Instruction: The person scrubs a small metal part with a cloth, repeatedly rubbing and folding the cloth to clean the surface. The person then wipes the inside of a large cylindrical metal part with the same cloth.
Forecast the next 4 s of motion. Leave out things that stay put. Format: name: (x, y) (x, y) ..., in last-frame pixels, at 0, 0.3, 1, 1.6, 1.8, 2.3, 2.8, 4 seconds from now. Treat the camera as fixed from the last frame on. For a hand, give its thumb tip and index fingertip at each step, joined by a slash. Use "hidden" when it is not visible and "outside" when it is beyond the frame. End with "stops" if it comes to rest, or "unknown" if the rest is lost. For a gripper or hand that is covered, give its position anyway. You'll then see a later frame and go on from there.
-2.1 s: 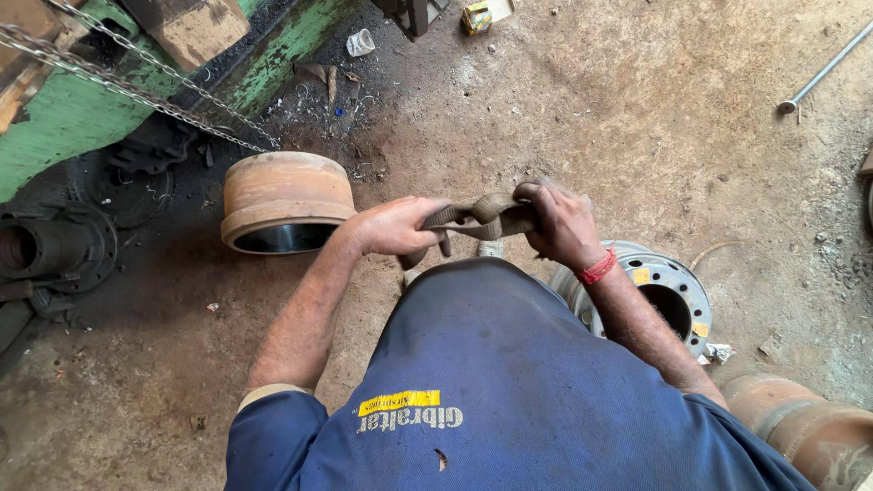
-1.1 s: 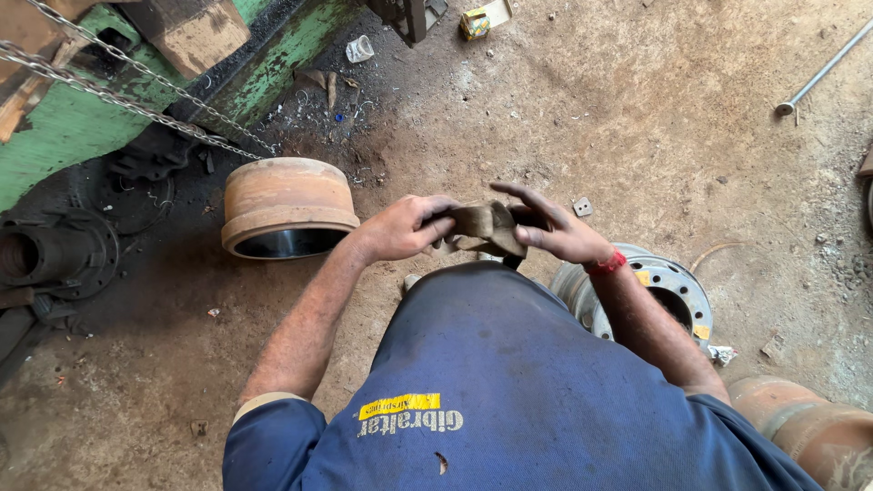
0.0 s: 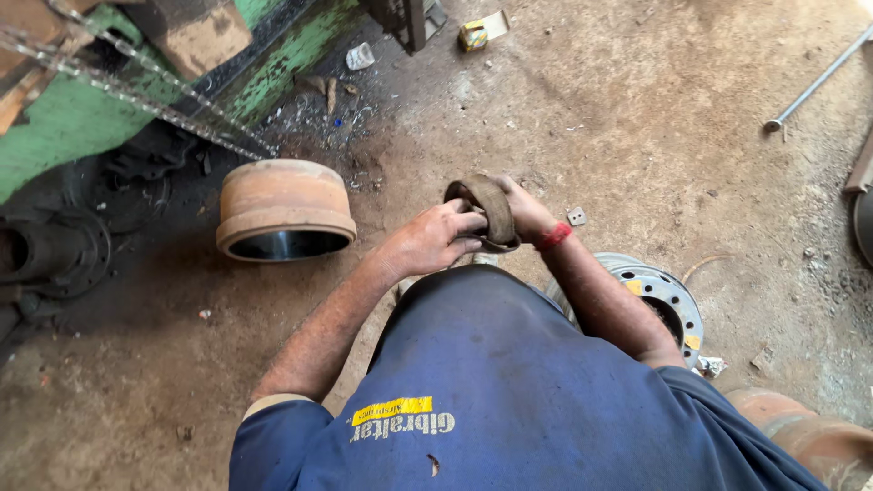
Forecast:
olive-brown fabric strap: (488, 209) (487, 220) (442, 207) (427, 187) (443, 193) (452, 204) (456, 211) (469, 194)
left hand: (479, 249)/(488, 225) (480, 249)/(468, 192) (447, 199)/(440, 184) (436, 184)/(425, 161) (445, 197)/(436, 171) (454, 213)/(454, 194) (453, 189)/(459, 187) (464, 197)/(458, 182)
right hand: (472, 202)/(463, 179) (468, 225)/(460, 203) (495, 210)/(490, 195) (465, 237)/(458, 220) (464, 227)/(463, 207) (464, 203)/(473, 196) (474, 204)/(482, 197) (474, 197)/(476, 179)

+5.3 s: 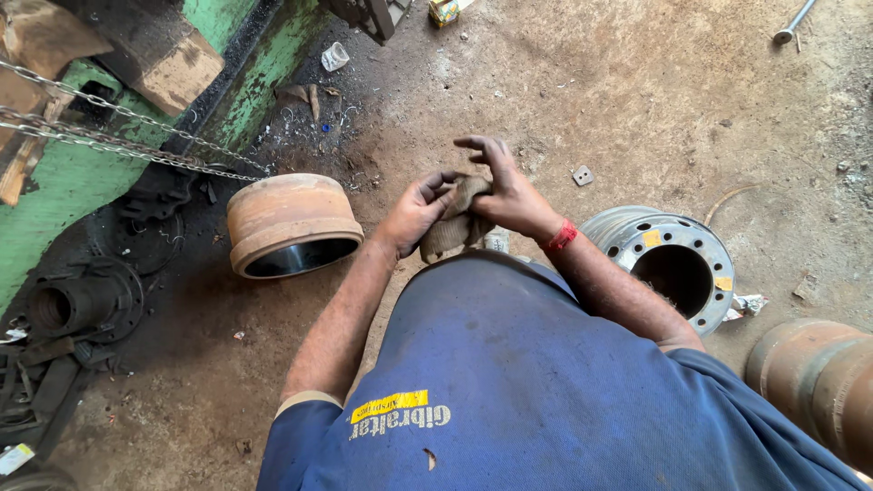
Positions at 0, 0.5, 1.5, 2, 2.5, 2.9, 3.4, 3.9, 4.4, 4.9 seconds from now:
olive-brown fabric strap: (460, 209) (448, 214) (454, 204) (450, 218) (459, 228) (461, 239) (461, 243) (466, 279) (459, 290) (450, 258)
left hand: (457, 193)/(468, 175) (433, 196)/(445, 180) (430, 199)/(445, 189) (437, 206)/(454, 190) (423, 211)/(433, 209) (425, 226)/(429, 226) (438, 278)/(427, 194) (427, 318)/(412, 308) (426, 328)/(416, 306) (458, 300)/(448, 291)
right hand: (466, 197)/(462, 146) (474, 228)/(458, 199) (475, 188)/(467, 176) (475, 202)/(467, 194) (500, 256)/(491, 206) (530, 254)/(516, 236) (503, 274)/(488, 264) (517, 309)/(502, 291) (514, 320)/(489, 279) (465, 313)/(439, 248)

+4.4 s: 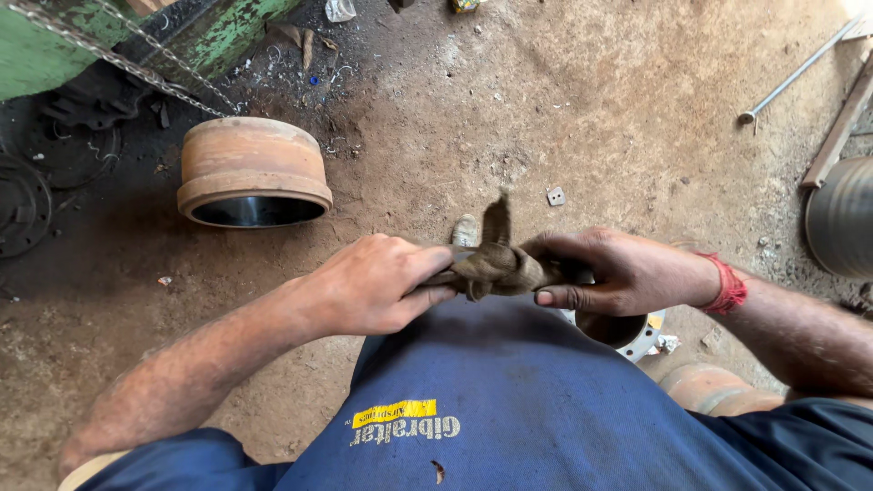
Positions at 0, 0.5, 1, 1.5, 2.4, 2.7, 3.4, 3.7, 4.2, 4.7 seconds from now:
olive-brown fabric strap: (492, 266) (496, 231) (500, 241) (519, 281) (520, 274) (514, 258) (488, 260) (488, 353) (424, 279) (364, 237)
left hand: (452, 298)/(441, 274) (494, 275)/(474, 266) (471, 266)/(462, 256) (469, 322)/(444, 294) (504, 329)/(464, 301) (497, 317)/(463, 291) (452, 303)/(467, 287) (445, 410)/(406, 390) (347, 311)/(345, 284) (250, 209)/(271, 192)
right hand: (548, 307)/(521, 263) (497, 290)/(499, 216) (516, 264)/(523, 227) (559, 332)/(534, 314) (502, 227)/(517, 237) (484, 214)/(498, 211) (533, 295)/(541, 303) (573, 375)/(597, 354) (517, 310)/(531, 310) (405, 259)/(424, 246)

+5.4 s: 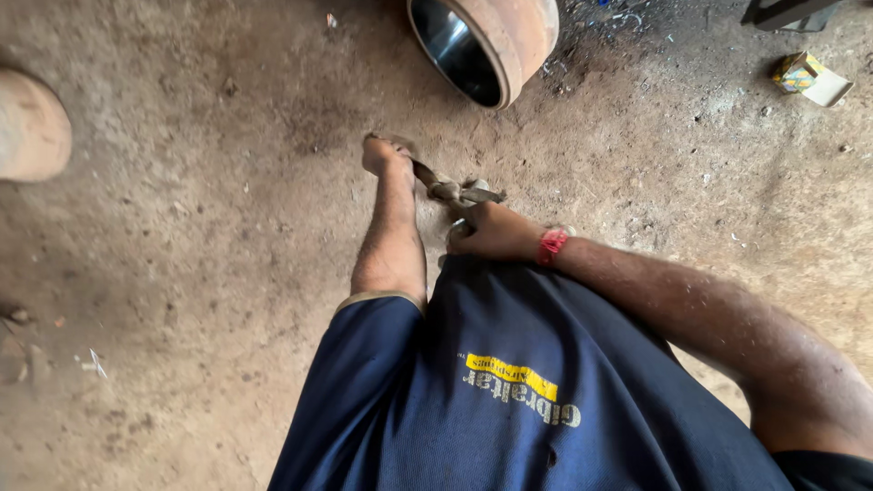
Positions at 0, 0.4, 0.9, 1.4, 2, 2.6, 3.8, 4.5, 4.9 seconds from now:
olive-brown fabric strap: (445, 191) (411, 206) (415, 197) (438, 135) (476, 109) (546, 101) (517, 134) (447, 156) (449, 158)
left hand: (375, 137)/(381, 142) (339, 173)/(350, 174) (342, 160)/(356, 160) (353, 46)/(368, 54) outside (527, 72)/(553, 51) (449, 33)/(478, 23) (383, 119)/(401, 118) (379, 116)/(405, 117)
right hand: (453, 248)/(447, 217) (427, 253)/(441, 241) (440, 236)/(443, 235) (452, 203)/(464, 195) (482, 155)/(495, 128) (553, 121)/(549, 120) (521, 150)/(526, 164) (439, 195)/(466, 189) (457, 196)/(460, 184)

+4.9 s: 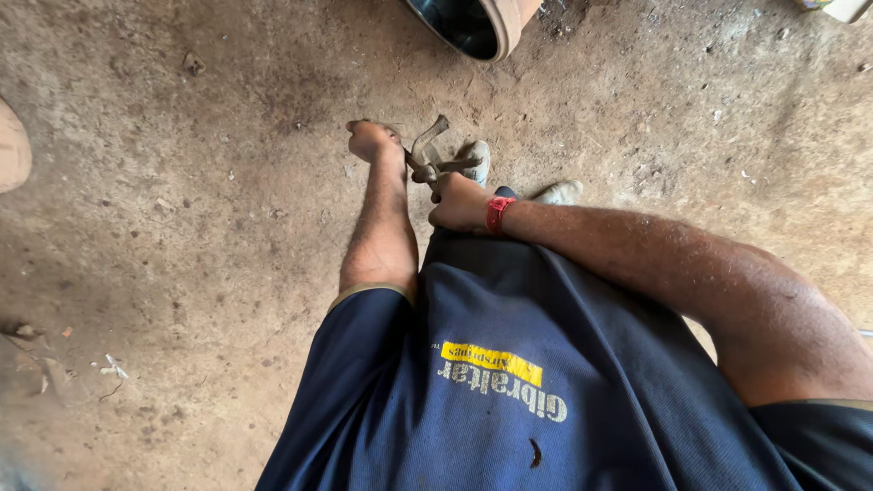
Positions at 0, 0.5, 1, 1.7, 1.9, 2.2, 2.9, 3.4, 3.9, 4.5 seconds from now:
olive-brown fabric strap: (424, 173) (440, 159) (527, 119) (537, 121) (538, 133) (546, 136) (500, 147) (500, 146) (507, 135) (405, 125)
left hand: (348, 127)/(375, 126) (356, 72)/(387, 74) (537, 124)/(537, 104) (553, 140)/(543, 137) (557, 140)/(549, 123) (551, 110)/(562, 104) (463, 84)/(480, 93) (469, 69)/(489, 87) (406, 6)/(437, 2) (327, 36)/(356, 51)
right hand: (434, 220)/(437, 204) (454, 205)/(463, 194) (529, 180)/(541, 188) (535, 183)/(543, 200) (527, 194)/(540, 206) (545, 186)/(565, 160) (508, 177)/(521, 202) (512, 184)/(522, 194) (523, 188)/(531, 192) (387, 182)/(413, 191)

